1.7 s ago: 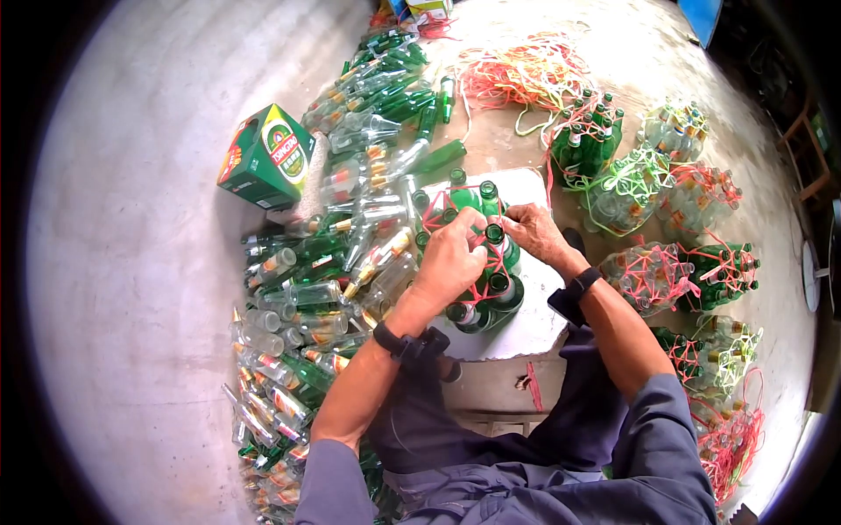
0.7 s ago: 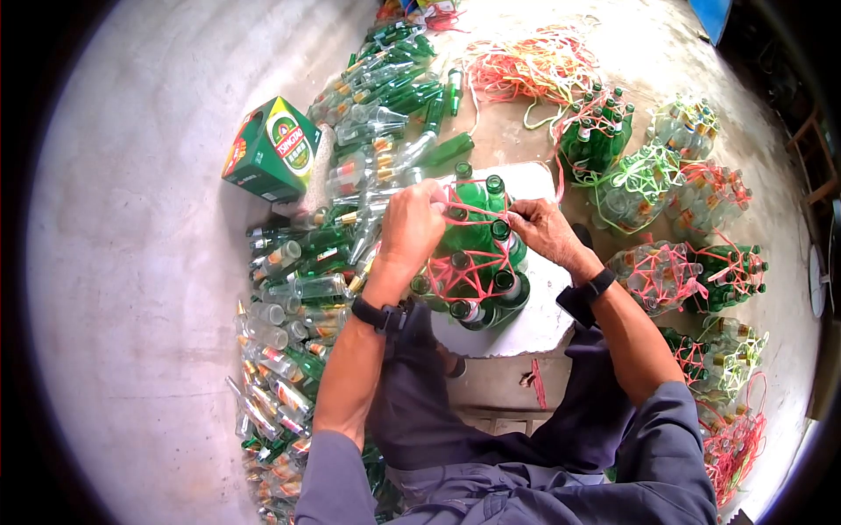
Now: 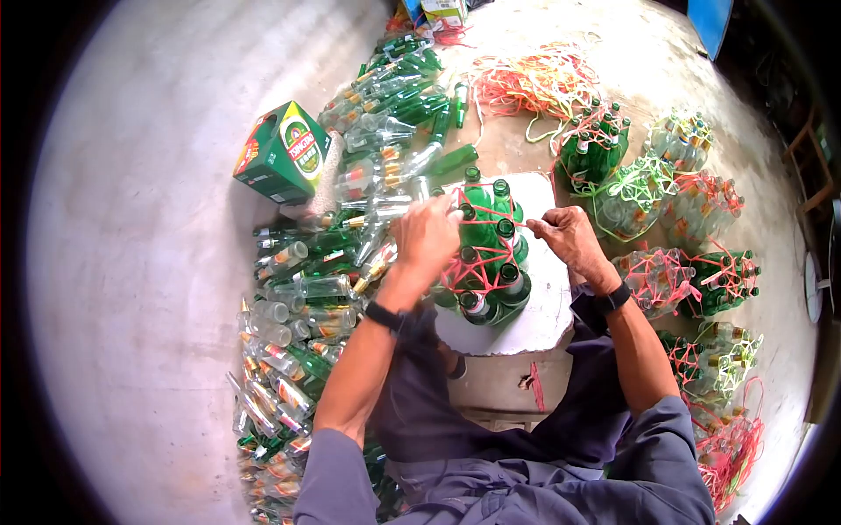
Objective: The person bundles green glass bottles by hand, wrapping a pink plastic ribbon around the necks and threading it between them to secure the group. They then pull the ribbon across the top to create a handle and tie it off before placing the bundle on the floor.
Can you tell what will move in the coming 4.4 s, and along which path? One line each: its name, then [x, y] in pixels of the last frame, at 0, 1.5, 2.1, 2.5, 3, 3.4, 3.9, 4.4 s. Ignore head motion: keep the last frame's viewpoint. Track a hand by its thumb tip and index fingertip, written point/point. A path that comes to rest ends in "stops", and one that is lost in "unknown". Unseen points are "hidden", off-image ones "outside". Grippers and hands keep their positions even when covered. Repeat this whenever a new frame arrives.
pink plastic ribbon: [486, 226] [483, 246] [487, 236] [494, 241] [498, 246] [499, 247] stops
left hand: [458, 212]/[451, 200] [402, 246]/[408, 204] [491, 266]/[484, 216] [482, 254]/[487, 210] [485, 248]/[491, 207] stops
right hand: [529, 222]/[547, 233] [522, 263]/[538, 276] [514, 282]/[523, 289] [517, 283]/[521, 290] [522, 293]/[527, 297] [519, 297]/[525, 302] [519, 293]/[531, 305] [528, 294]/[536, 302]

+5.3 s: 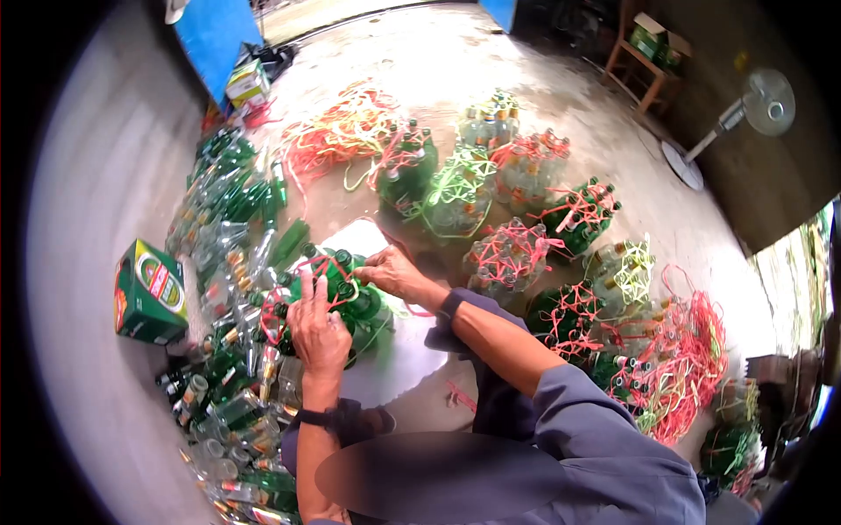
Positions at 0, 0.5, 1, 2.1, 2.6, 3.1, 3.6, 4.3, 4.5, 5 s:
pink plastic ribbon: [342, 289] [340, 278] [339, 279] [341, 274] [343, 279] [327, 286] stops
left hand: [332, 314]/[321, 275] [334, 306]/[322, 267] [328, 285]/[330, 258] [328, 291]/[328, 269] [326, 284]/[328, 264] [306, 296]/[301, 284] [294, 279]/[295, 275] [299, 288]/[302, 277] [317, 303]/[294, 284] [326, 318]/[299, 289]
right hand: [357, 270]/[361, 281] [357, 277]/[375, 281] [360, 279]/[369, 285] [356, 275]/[375, 281] [357, 268]/[379, 277] [354, 271]/[372, 278] [354, 269]/[369, 278] [364, 268]/[381, 279] [360, 274]/[386, 285] [363, 282]/[382, 291]

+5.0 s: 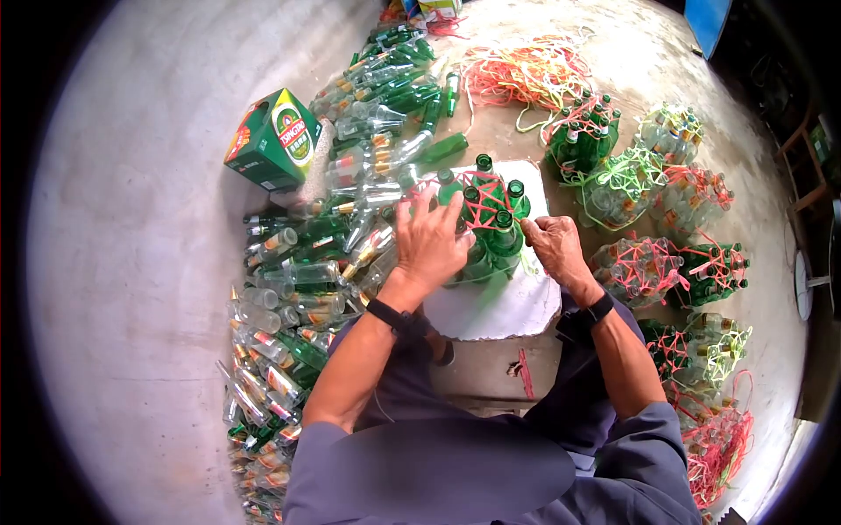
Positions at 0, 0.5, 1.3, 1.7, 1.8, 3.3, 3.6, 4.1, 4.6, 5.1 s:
bundle of green glass bottles: [469, 226] [484, 210] [485, 212] [485, 212] [485, 212] [476, 210] [462, 216] [451, 216] stops
pink plastic ribbon: [489, 205] [490, 222] [493, 223] [494, 223] [494, 222] [499, 224] [492, 228] [490, 232] [497, 243] [499, 263]
left hand: [471, 234]/[460, 194] [456, 226]/[462, 184] [469, 213]/[439, 177] [460, 225]/[439, 174] [451, 233]/[432, 179] [495, 250]/[483, 216] [491, 254]/[488, 233] [489, 236]/[488, 233] [483, 228]/[486, 229] [482, 221]/[485, 224]
right hand: [524, 219]/[534, 236] [502, 260]/[516, 276] [509, 257]/[521, 275] [510, 258]/[522, 277] [512, 258]/[524, 277] [515, 262]/[528, 279] [499, 262]/[514, 274] [495, 234]/[495, 257] [506, 262]/[516, 284] [478, 249]/[487, 262]

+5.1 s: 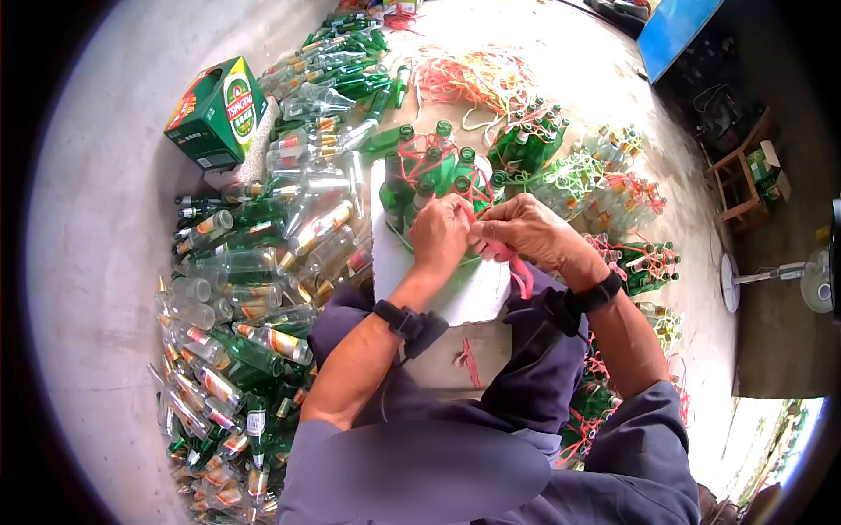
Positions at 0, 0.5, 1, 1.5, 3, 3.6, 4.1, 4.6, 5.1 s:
pink plastic ribbon: [486, 241] [480, 215] [481, 228] [480, 225] [468, 211] [469, 208] [465, 207] stops
right hand: [478, 225]/[481, 239] [480, 189]/[493, 196] [466, 191]/[479, 185] [465, 194]/[477, 197] [471, 197]/[473, 202] [469, 203]/[472, 182] [471, 204]/[484, 182] [460, 205]/[476, 179] [455, 204]/[469, 202]

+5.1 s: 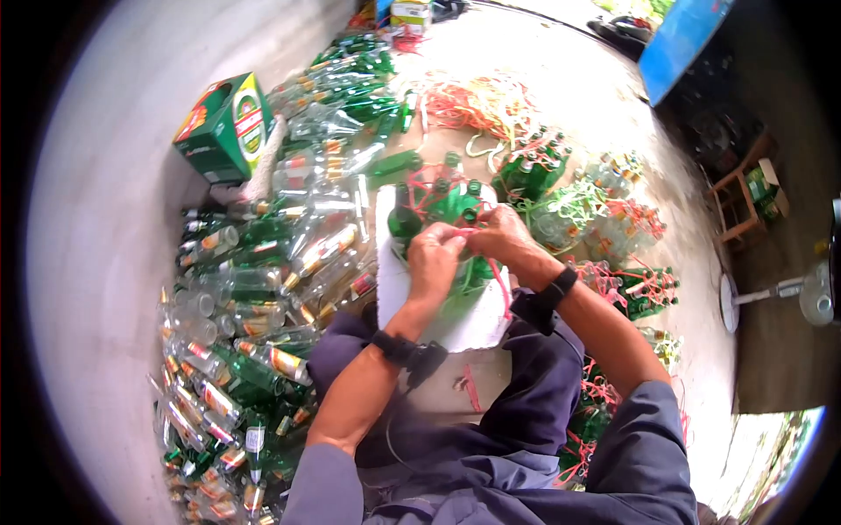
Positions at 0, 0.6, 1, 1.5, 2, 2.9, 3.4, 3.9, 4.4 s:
bundle of green glass bottles: [444, 223] [426, 229] [417, 233] [417, 235] [425, 230] [439, 228] [443, 226] stops
pink plastic ribbon: [468, 236] [479, 233] [473, 233] [473, 232] [478, 239] [483, 258] [486, 266] [486, 263] [491, 262]
left hand: [459, 235]/[462, 232] [460, 235]/[459, 234] [458, 238]/[457, 233] [462, 233]/[458, 231] [463, 231]/[462, 232] [470, 232]/[468, 235] [473, 231]/[470, 234] [471, 232]/[469, 234] [477, 241]/[474, 240]
right hand: [462, 236]/[476, 234] [481, 232]/[489, 215] [472, 231]/[477, 222] [475, 233]/[477, 220] [478, 228]/[488, 222] [497, 275]/[495, 272] [502, 298]/[496, 293] [493, 279]/[495, 282] [518, 255]/[507, 264]

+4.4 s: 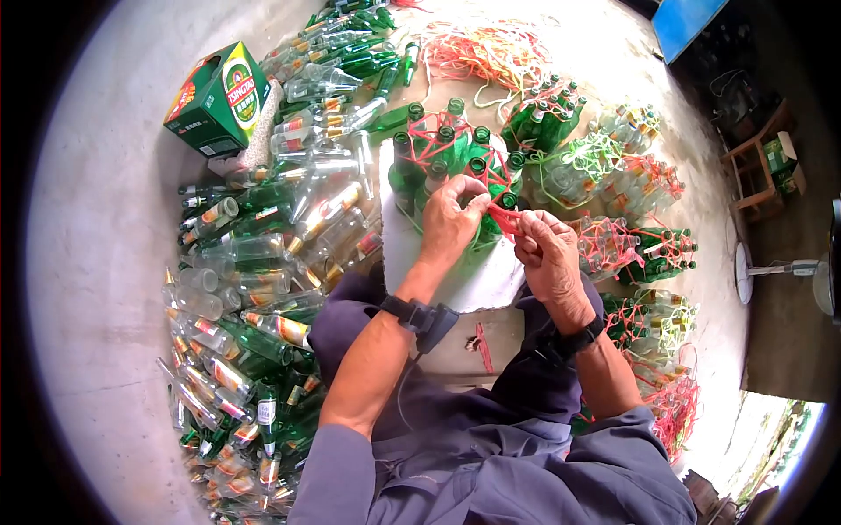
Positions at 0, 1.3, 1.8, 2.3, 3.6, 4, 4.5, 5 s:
pink plastic ribbon: [502, 217] [496, 216] [499, 221] [496, 218] [486, 215] [495, 223] [503, 212] [490, 201]
left hand: [485, 194]/[483, 192] [485, 191]/[490, 187] [486, 185]/[487, 184] [482, 177]/[480, 181] [483, 182]/[484, 187] [483, 186]/[483, 185] [483, 186]/[483, 183] [474, 179]/[480, 177]
right hand: [532, 208]/[520, 218] [476, 270]/[492, 281] [518, 246]/[513, 238] [539, 232]/[541, 234] [490, 234]/[478, 242] [518, 198]/[519, 201] [586, 156]/[573, 150] [506, 184]/[513, 192]

